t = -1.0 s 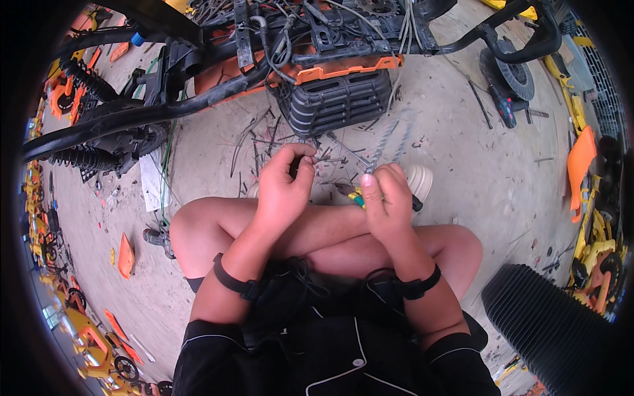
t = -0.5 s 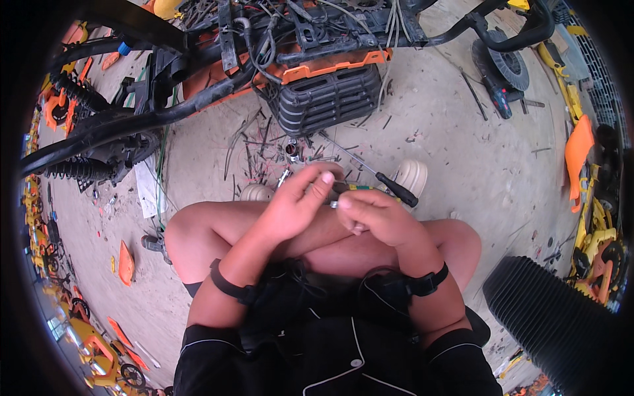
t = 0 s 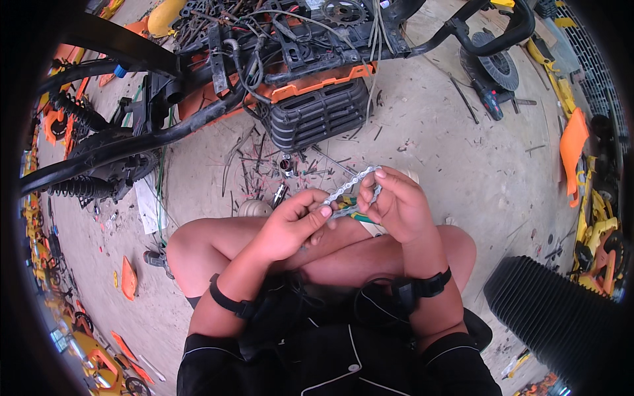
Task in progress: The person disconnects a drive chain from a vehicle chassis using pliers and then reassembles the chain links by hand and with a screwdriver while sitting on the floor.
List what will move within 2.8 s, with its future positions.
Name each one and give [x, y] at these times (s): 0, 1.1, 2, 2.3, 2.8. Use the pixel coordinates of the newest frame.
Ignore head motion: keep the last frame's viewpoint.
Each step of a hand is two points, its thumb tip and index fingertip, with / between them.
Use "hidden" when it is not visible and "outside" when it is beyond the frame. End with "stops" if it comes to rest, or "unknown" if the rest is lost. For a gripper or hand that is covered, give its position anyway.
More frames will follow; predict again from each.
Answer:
silver drive chain: [352, 192] [321, 195] [295, 198] [304, 199] [312, 195]
left hand: [328, 207]/[336, 209] [288, 179]/[298, 192] [276, 177]/[302, 167] [283, 184]/[307, 161] [308, 187]/[313, 162]
right hand: [384, 168]/[368, 184] [354, 183]/[345, 184] [302, 235]/[307, 220] [309, 227]/[315, 211] [313, 223]/[318, 207]

